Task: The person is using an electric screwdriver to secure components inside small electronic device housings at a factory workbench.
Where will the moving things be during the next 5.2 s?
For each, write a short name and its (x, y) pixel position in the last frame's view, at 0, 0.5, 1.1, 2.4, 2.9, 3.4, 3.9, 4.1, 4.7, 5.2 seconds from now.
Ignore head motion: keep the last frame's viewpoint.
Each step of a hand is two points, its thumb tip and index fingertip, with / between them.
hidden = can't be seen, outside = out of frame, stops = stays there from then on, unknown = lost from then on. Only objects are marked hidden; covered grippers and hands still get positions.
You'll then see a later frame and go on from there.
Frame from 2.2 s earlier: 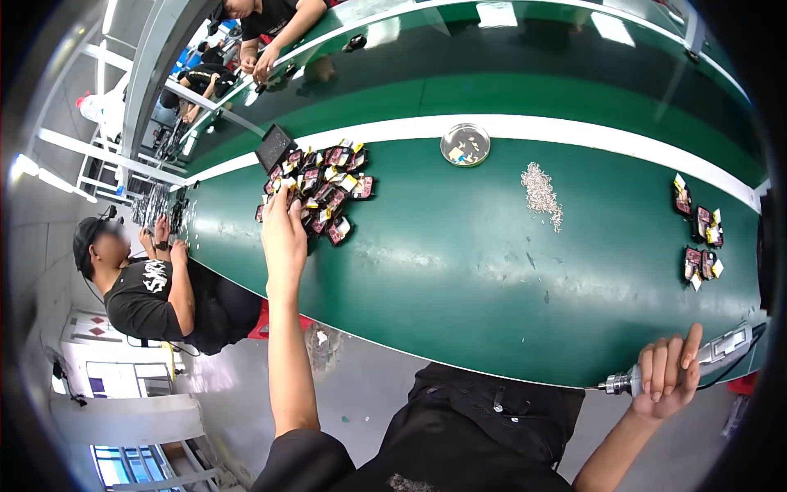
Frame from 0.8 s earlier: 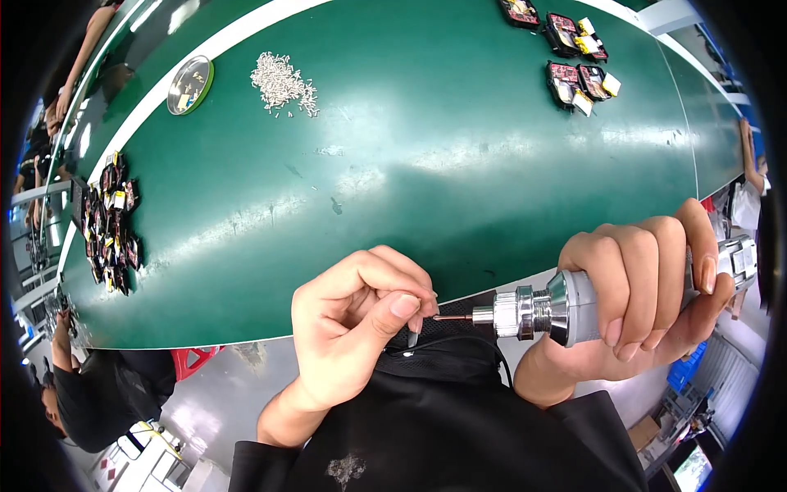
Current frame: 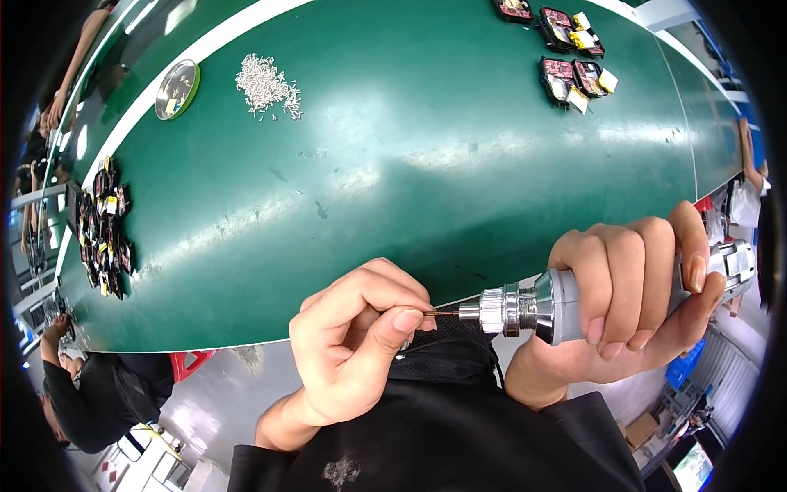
silver-gray electric screwdriver: (625, 295) (638, 275) (651, 275) (560, 314) (640, 250) (626, 231) (623, 239) (620, 230) (601, 245) (569, 242)
black device housing with red board and yellow battery: (559, 82) (559, 82) (576, 89) (466, 261) (472, 264) (474, 263) (483, 265) (471, 262) (126, 236) (126, 236)
tiny silver screw: (422, 314) (485, 299) (537, 292) hidden (502, 250) (486, 242) hidden hidden hidden hidden
left hand: (417, 308)/(420, 314) (490, 294)/(477, 275) (558, 84)/(560, 65) (419, 294)/(444, 249) (425, 284)/(452, 251) (429, 278)/(450, 252) (434, 290)/(454, 255) (421, 292)/(444, 254) (150, 250)/(132, 216) (292, 212)/(292, 189)
right hand: (723, 277)/(693, 278) (691, 254)/(673, 258) (670, 256)/(657, 260) (552, 321)/(537, 317) (736, 254)/(679, 244) (721, 217)/(662, 220) (687, 269)/(636, 245) (632, 266)/(616, 231) (645, 249)/(611, 246) (595, 238)/(566, 244)

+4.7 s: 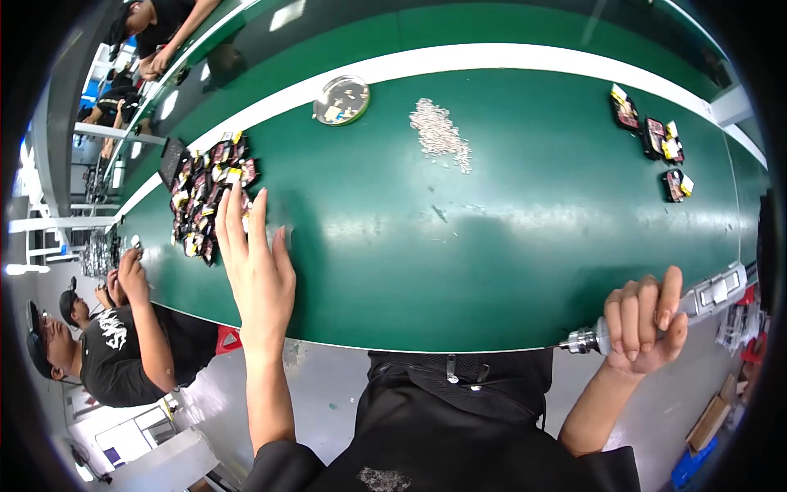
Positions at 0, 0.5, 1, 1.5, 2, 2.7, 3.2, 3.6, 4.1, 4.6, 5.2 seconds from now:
silver-gray electric screwdriver: (658, 315) (637, 311) (638, 310) (642, 316) (662, 347) (680, 339) (695, 331) (686, 343) (667, 336) (645, 341) (633, 347)
black device housing with red board and yellow battery: (625, 111) (625, 111) (625, 111) (625, 111) (625, 111) (625, 111) (625, 111) (607, 115) (563, 205) (539, 270) (555, 298)
tiny silver screw: hidden hidden hidden (483, 261) (534, 351) (549, 344) (604, 323) (602, 337) (574, 348) (546, 370) (530, 380)
left hand: (278, 231)/(272, 194) (438, 244)/(451, 226) (436, 239)/(446, 237) (466, 276)/(479, 263) (528, 344)/(536, 351) (544, 337)/(545, 334) (620, 178)/(644, 162) (604, 109)/(609, 104) (549, 204)/(563, 192) (516, 265)/(537, 250) (527, 304)/(554, 292)
right hand: (684, 319)/(664, 317) (655, 309)/(635, 312) (654, 309)/(634, 317) (664, 308)/(646, 317) (730, 330)/(712, 328) (720, 331)/(702, 333) (722, 319)/(713, 323) (709, 328)/(696, 335) (689, 319)/(675, 328) (659, 324)/(645, 336) (632, 336)/(622, 347)

